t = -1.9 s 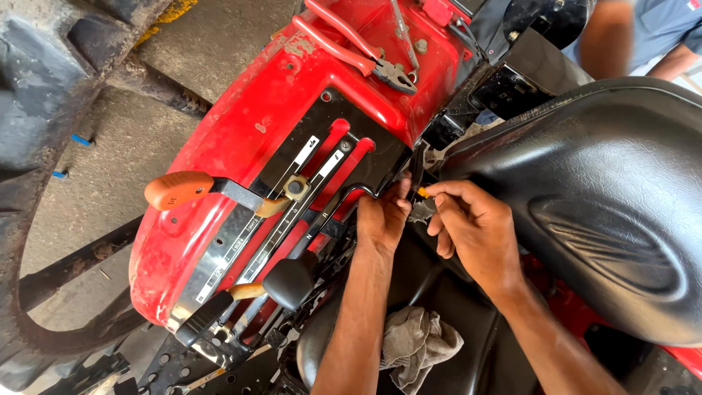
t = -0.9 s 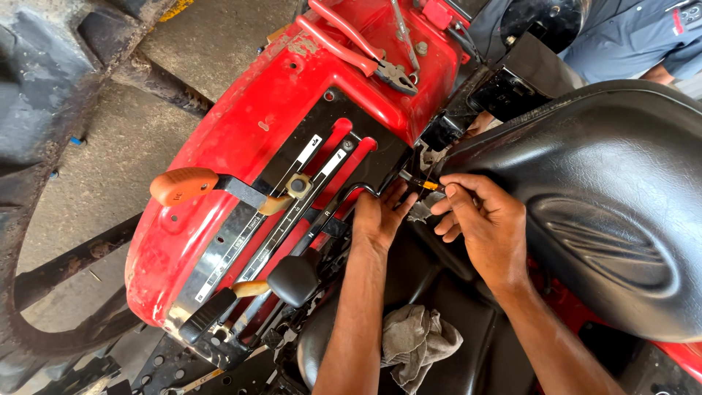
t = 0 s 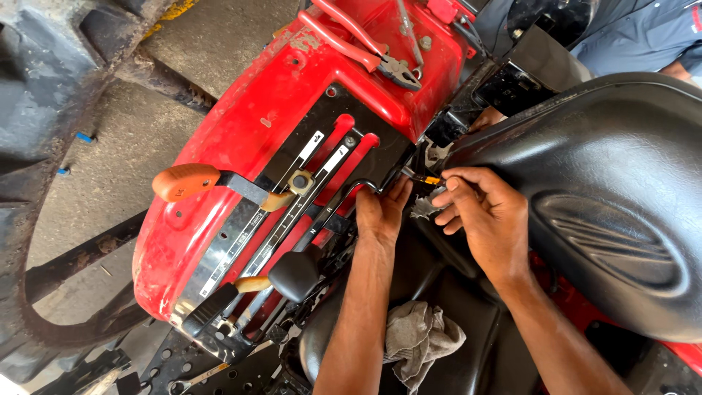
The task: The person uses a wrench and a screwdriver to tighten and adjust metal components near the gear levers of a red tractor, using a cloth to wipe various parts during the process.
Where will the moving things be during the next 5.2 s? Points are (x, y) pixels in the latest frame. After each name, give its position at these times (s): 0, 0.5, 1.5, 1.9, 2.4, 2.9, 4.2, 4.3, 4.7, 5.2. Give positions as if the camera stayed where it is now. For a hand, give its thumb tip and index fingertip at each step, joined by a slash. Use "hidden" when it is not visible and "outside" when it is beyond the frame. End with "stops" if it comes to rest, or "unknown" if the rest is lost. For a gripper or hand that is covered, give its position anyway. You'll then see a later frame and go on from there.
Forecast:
metal ring wrench with orange band: (432, 180) (419, 195) (409, 219) (444, 185) (440, 183) (435, 165) (404, 213) (420, 203) (418, 184) (437, 184)
right hand: (451, 183)/(443, 175) (416, 228)/(415, 216) (395, 263)/(390, 254) (457, 208)/(452, 194) (468, 197)/(463, 179) (450, 161)/(467, 131) (407, 197)/(409, 191) (406, 185)/(411, 184) (407, 183)/(408, 180) (411, 177)/(414, 179)

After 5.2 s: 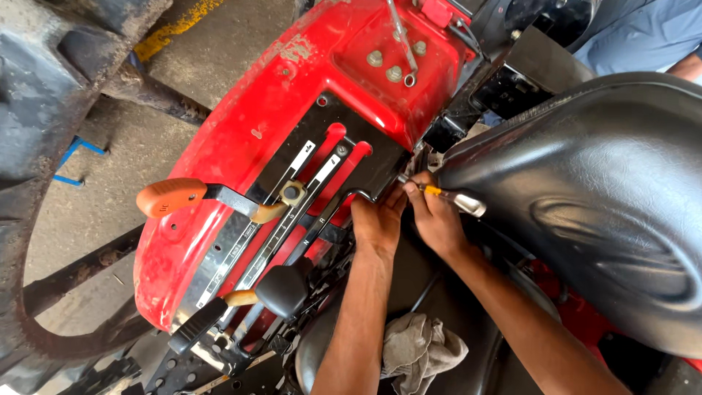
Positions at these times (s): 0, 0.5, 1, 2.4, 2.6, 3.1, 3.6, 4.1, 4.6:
metal ring wrench with orange band: (434, 191) (395, 222) (392, 221) (401, 212) (412, 219) (402, 220) (388, 229) (397, 223) (397, 222)
left hand: (365, 182)/(381, 170) (371, 180)/(385, 171) (362, 182)/(379, 172) (350, 180)/(378, 170) (355, 177)/(378, 167) (368, 181)/(387, 171) (365, 202)/(380, 199) (395, 246)/(389, 236) (406, 241)/(398, 232)
right hand: (407, 184)/(411, 186) (404, 210)/(405, 202) (401, 205)/(403, 199) (407, 178)/(410, 174) (405, 178)/(404, 178) (403, 185)/(400, 180) (398, 188)/(404, 180) (401, 182)/(403, 180) (401, 178)/(400, 177)

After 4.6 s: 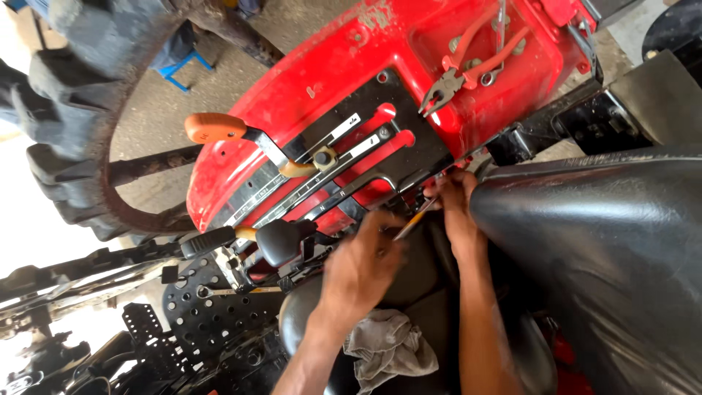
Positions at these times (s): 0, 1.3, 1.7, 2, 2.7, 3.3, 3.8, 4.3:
metal ring wrench with orange band: (414, 221) (417, 225) (455, 197) (408, 221) (420, 218) (432, 216) (408, 218) (449, 222)
left hand: (407, 242)/(404, 230) (391, 258)/(398, 250) (476, 226)/(468, 219) (386, 254)/(385, 247) (485, 211)/(471, 208) (429, 254)/(418, 252) (399, 242)/(394, 241) (426, 195)/(434, 189)
right hand: (439, 178)/(440, 177) (441, 183)/(446, 181) (446, 175)/(440, 178) (438, 182)/(446, 183) (450, 181)/(441, 178) (443, 177)/(444, 180) (442, 178)/(441, 178) (463, 178)/(465, 180)

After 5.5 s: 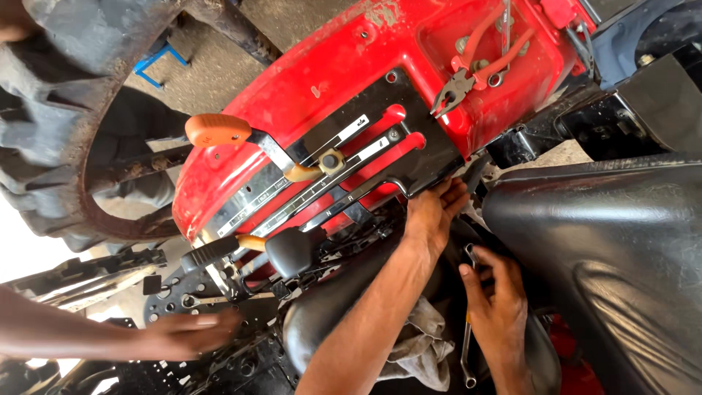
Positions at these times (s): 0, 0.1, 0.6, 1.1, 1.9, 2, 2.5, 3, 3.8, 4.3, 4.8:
metal ring wrench with orange band: (468, 316) (468, 317) (455, 297) stops
left hand: (447, 178)/(452, 175) (445, 178)/(452, 174) (359, 210)/(369, 191) (358, 187)/(381, 170) (359, 188)/(381, 171) (360, 188)/(382, 170) (361, 185)/(385, 166) (359, 186)/(386, 164) (360, 187)/(385, 165) (361, 197)/(387, 190) (363, 195)/(386, 192)
right hand: (464, 268)/(478, 247) (464, 261)/(483, 236) (445, 181)/(435, 183) (445, 178)/(433, 180) (448, 178)/(437, 192) (447, 178)/(437, 192) (444, 183)/(439, 178) (444, 183)/(436, 180) (443, 181)/(436, 187) (447, 190)/(445, 190) (461, 207)/(458, 200)

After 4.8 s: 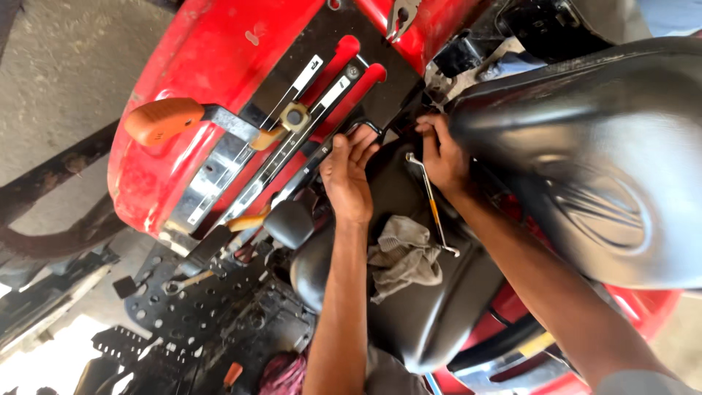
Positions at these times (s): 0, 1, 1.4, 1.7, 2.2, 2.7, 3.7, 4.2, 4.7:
metal ring wrench with orange band: (433, 206) (433, 206) (433, 206) (433, 206) (433, 206) (433, 206) (410, 190) (433, 154) (431, 146)
left hand: (338, 141)/(358, 132) (239, 230)/(224, 221) (252, 205)/(234, 196) (250, 215)/(236, 211) (249, 217)/(239, 212) (255, 212)/(239, 211) (366, 252)/(370, 241) (377, 127)/(394, 119) (363, 109)/(397, 103)
right hand: (427, 127)/(424, 120) (415, 135)/(416, 130) (397, 123)/(396, 113) (395, 103)/(390, 97) (396, 102)/(388, 104) (408, 103)/(402, 84) (419, 162)/(413, 157) (444, 169)/(436, 153) (434, 166)/(439, 140)

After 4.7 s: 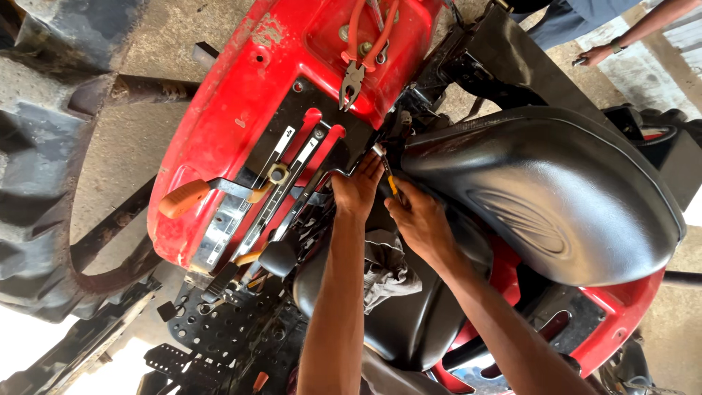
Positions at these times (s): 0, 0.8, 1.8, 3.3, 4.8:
metal ring wrench with orange band: (392, 183) (374, 191) (389, 182) (393, 154) (367, 187)
left hand: (339, 155)/(367, 146) (347, 152)/(371, 146) (354, 152)/(369, 150) (353, 151)/(364, 150) (363, 203)/(360, 190)
right hand: (389, 203)/(393, 181) (366, 230)/(362, 229) (396, 209)/(386, 204) (412, 168)/(416, 152) (378, 160)/(383, 155)

